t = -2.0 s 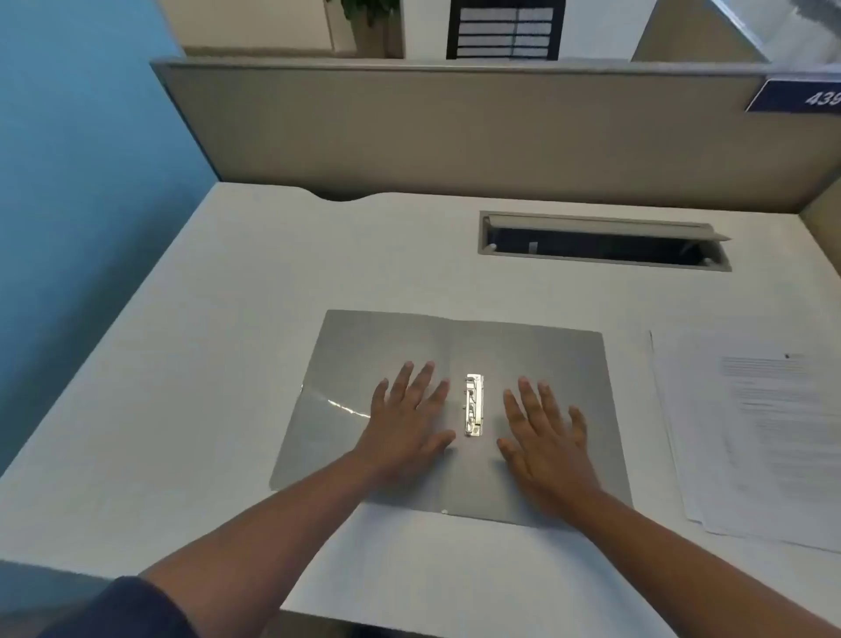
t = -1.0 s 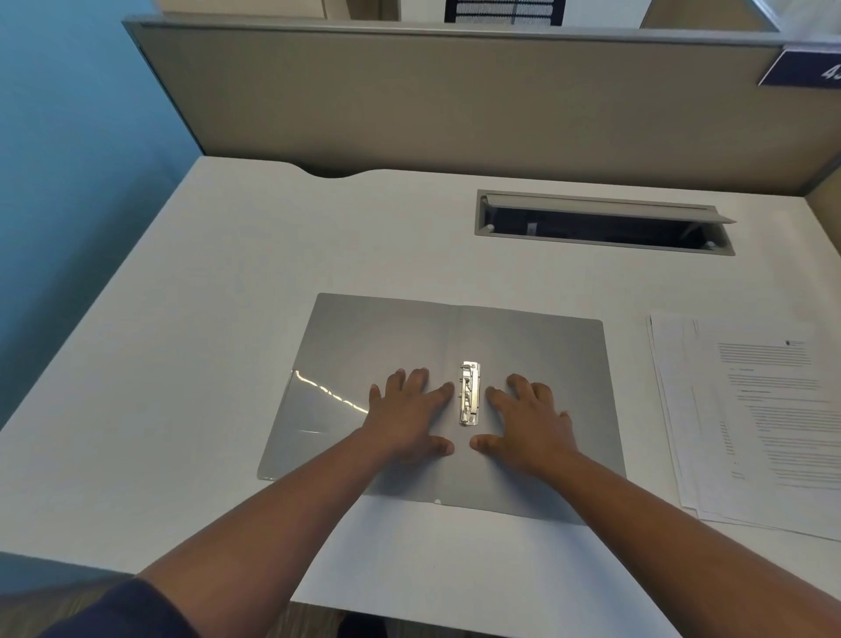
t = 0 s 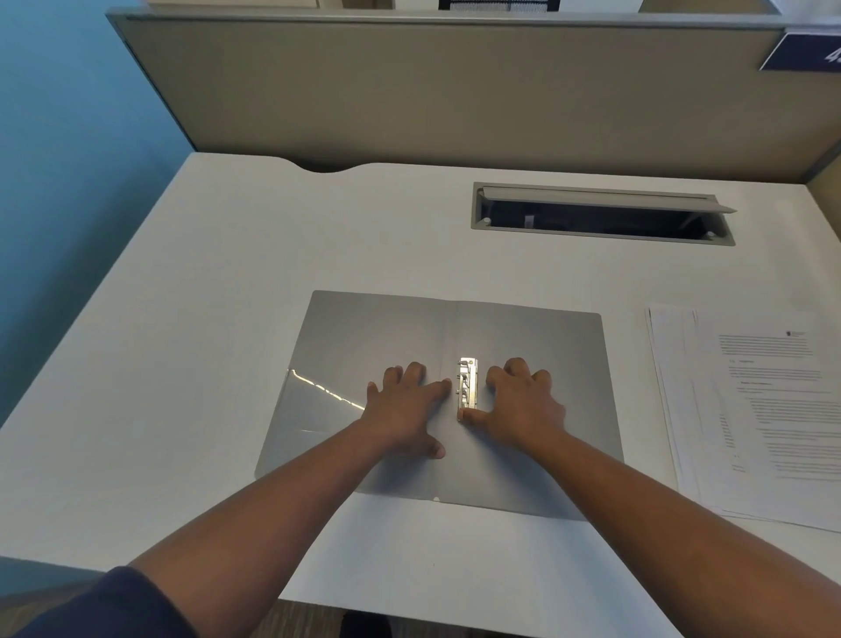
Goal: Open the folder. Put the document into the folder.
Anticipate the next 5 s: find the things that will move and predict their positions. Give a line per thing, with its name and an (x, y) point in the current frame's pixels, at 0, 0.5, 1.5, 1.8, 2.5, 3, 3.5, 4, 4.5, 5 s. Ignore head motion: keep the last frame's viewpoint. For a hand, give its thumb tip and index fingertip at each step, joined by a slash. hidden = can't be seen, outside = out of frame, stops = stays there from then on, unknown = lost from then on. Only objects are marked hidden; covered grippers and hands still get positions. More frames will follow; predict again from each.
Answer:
left hand: (443, 454)/(445, 386) (444, 455)/(445, 385) (444, 455)/(446, 387) (445, 453)/(446, 385) (443, 453)/(446, 384) (477, 428)/(474, 375) (701, 433)/(690, 425) (722, 414)/(686, 415) (720, 414)/(703, 403) (699, 418)/(695, 401)
right hand: (459, 413)/(490, 386) (457, 413)/(490, 385) (461, 376)/(474, 378) (467, 332)/(470, 344) (492, 332)/(490, 342) (632, 415)/(636, 391) (764, 461)/(800, 418) (761, 470)/(790, 424) (766, 470)/(786, 427) (833, 446)/outside

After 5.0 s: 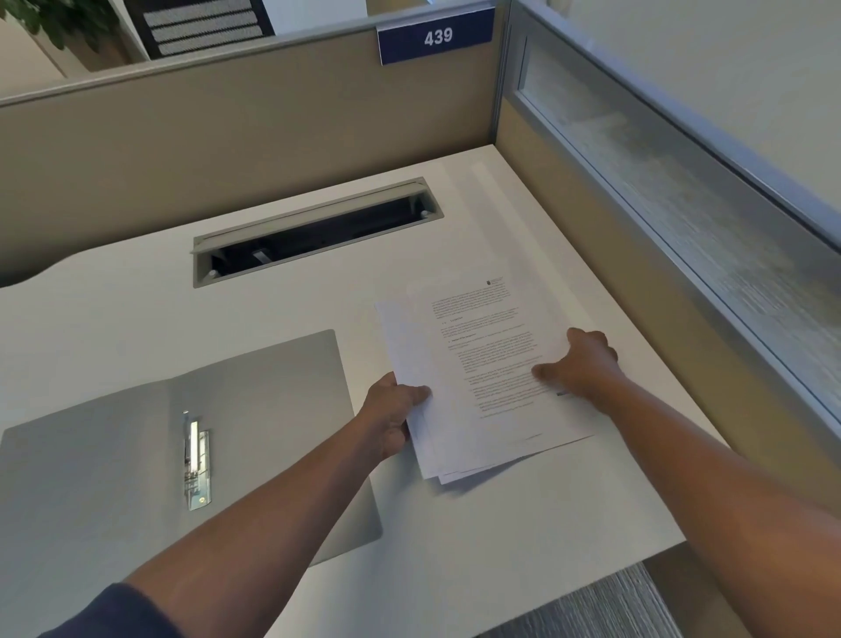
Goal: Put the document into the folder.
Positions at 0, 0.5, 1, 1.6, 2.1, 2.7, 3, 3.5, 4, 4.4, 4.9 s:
stack of printed white papers: (484, 368) (468, 359) (349, 419) (305, 431) (293, 441) (274, 449) (272, 444) (273, 449) (264, 444) stops
left hand: (428, 393)/(426, 377) (415, 388)/(408, 370) (280, 456)/(282, 432) (219, 515)/(204, 520) (199, 517)/(188, 518) (203, 544)/(192, 521) (224, 605)/(184, 498) (237, 591)/(176, 503) (240, 580)/(183, 509) (238, 593)/(185, 513) (242, 593)/(180, 509)
right hand: (534, 370)/(568, 344) (509, 367)/(530, 355) (389, 418)/(377, 400) (344, 423)/(338, 409) (325, 428)/(319, 410) (316, 441)/(307, 402) (321, 444)/(312, 416) (321, 463)/(305, 415) (305, 486)/(288, 428) (318, 481)/(289, 451) (284, 557)/(314, 441)

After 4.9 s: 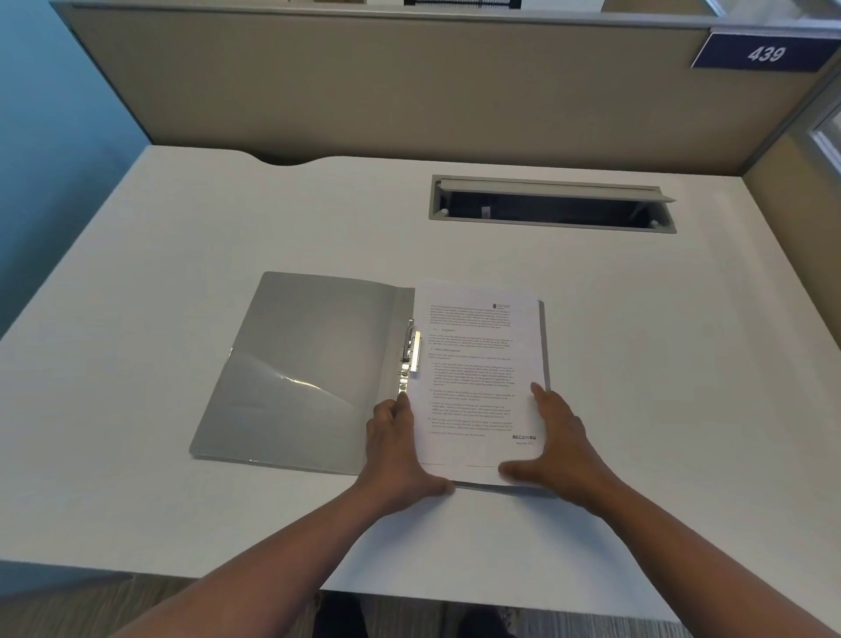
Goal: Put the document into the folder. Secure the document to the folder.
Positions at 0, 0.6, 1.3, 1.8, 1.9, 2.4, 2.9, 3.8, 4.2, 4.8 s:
left hand: (459, 486)/(412, 397) (456, 481)/(415, 408) (450, 477)/(414, 402) (456, 475)/(414, 399) (458, 477)/(416, 399) (453, 471)/(411, 403) (448, 472)/(410, 403) (431, 375)/(410, 347) (407, 306)/(430, 282) (414, 309)/(432, 291)
right hand: (498, 474)/(532, 390) (501, 484)/(528, 405) (501, 482)/(534, 406) (497, 469)/(526, 412) (499, 464)/(522, 414) (492, 480)/(524, 408) (488, 476)/(532, 403) (482, 480)/(525, 407) (485, 478)/(523, 405) (485, 474)/(528, 400)

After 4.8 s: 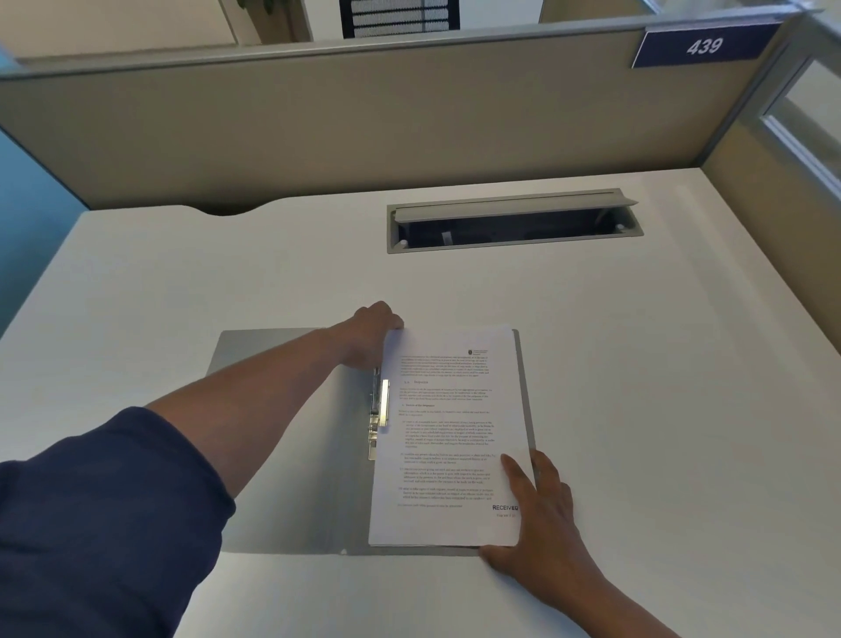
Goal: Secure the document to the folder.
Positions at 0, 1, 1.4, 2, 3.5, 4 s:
left hand: (380, 356)/(398, 333) (387, 363)/(405, 327) (382, 364)/(403, 340) (380, 362)/(392, 349) (521, 349)/(492, 326) (520, 349)/(495, 325)
right hand: (475, 540)/(512, 446) (485, 538)/(518, 450) (490, 538)/(523, 452) (482, 546)/(519, 462) (501, 538)/(505, 464) (496, 541)/(509, 464)

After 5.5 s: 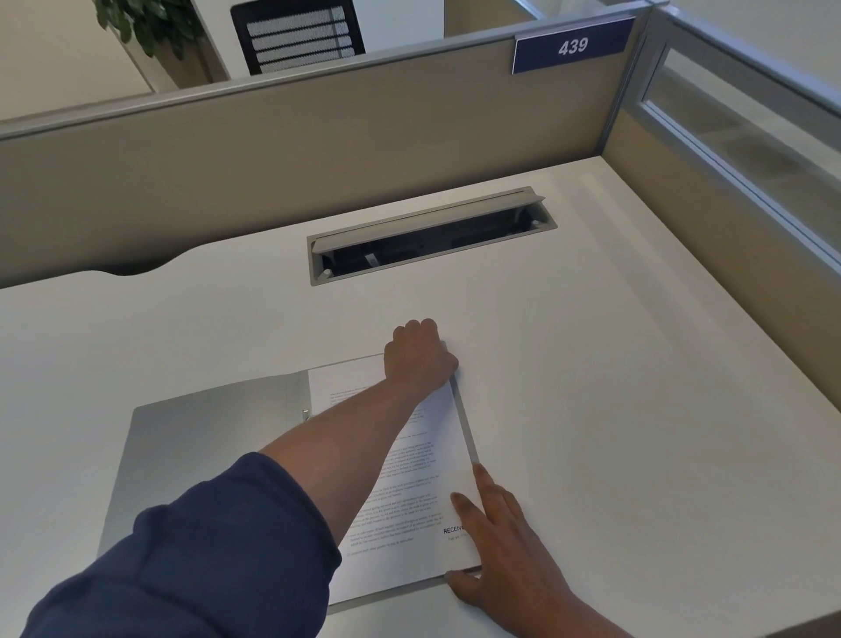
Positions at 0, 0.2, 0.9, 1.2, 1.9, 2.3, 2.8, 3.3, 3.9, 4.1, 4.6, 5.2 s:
left hand: (443, 351)/(431, 345) (443, 351)/(431, 347) (442, 352)/(432, 345) (441, 353)/(432, 347) (439, 361)/(429, 345) (352, 491)/(344, 472) (345, 609)/(330, 547) (344, 600)/(330, 561) (344, 602)/(325, 538) (346, 600)/(337, 548) (345, 597)/(348, 553) (341, 602)/(338, 589)
right hand: (440, 565)/(447, 481) (442, 574)/(447, 502) (469, 600)/(460, 555) (468, 598)/(458, 552) (470, 592)/(452, 536) (452, 561)/(447, 500) (448, 544)/(454, 504) (461, 528)/(456, 509) (463, 528)/(458, 502) (466, 524)/(460, 503) (465, 520)/(465, 507) (459, 522)/(461, 489)

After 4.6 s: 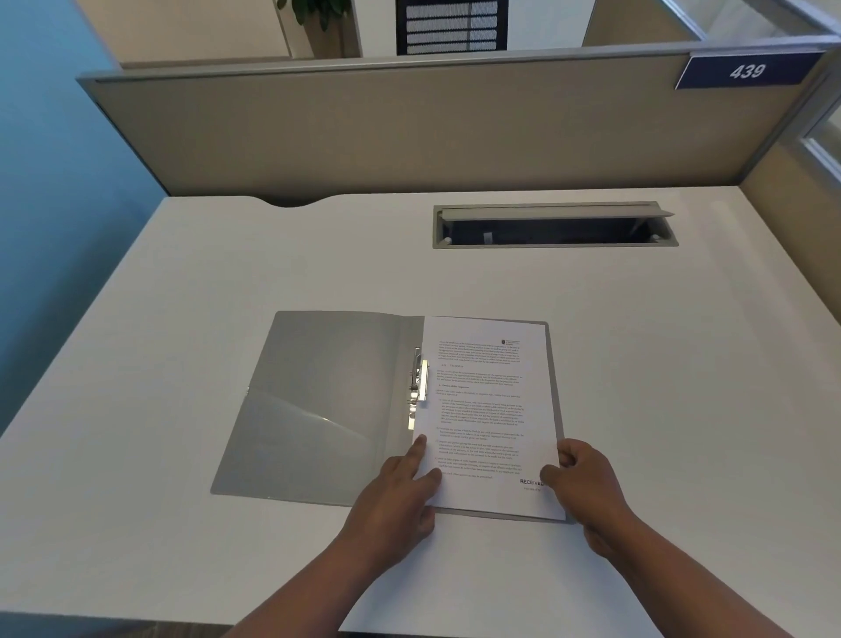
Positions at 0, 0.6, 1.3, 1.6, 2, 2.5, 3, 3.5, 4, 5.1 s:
stack of printed white papers: (486, 410) (486, 410) (486, 409) (487, 410) (487, 410) (486, 409) (486, 408) (499, 411) stops
left hand: (433, 503)/(438, 470) (429, 505)/(424, 496) (424, 516)/(421, 505) (423, 514)/(418, 507) (424, 514)/(423, 504) (424, 518)/(425, 506) (416, 480)/(425, 478) (444, 482)/(446, 478) (461, 374)/(445, 338) (448, 339)/(440, 343)
right hand: (546, 475)/(548, 464) (540, 474)/(546, 449) (537, 465)/(547, 444) (535, 468)/(543, 444) (541, 465)/(542, 444) (542, 464)/(539, 440) (523, 464)/(555, 427) (476, 454)/(477, 390) (477, 456)/(473, 394) (453, 516)/(435, 467)

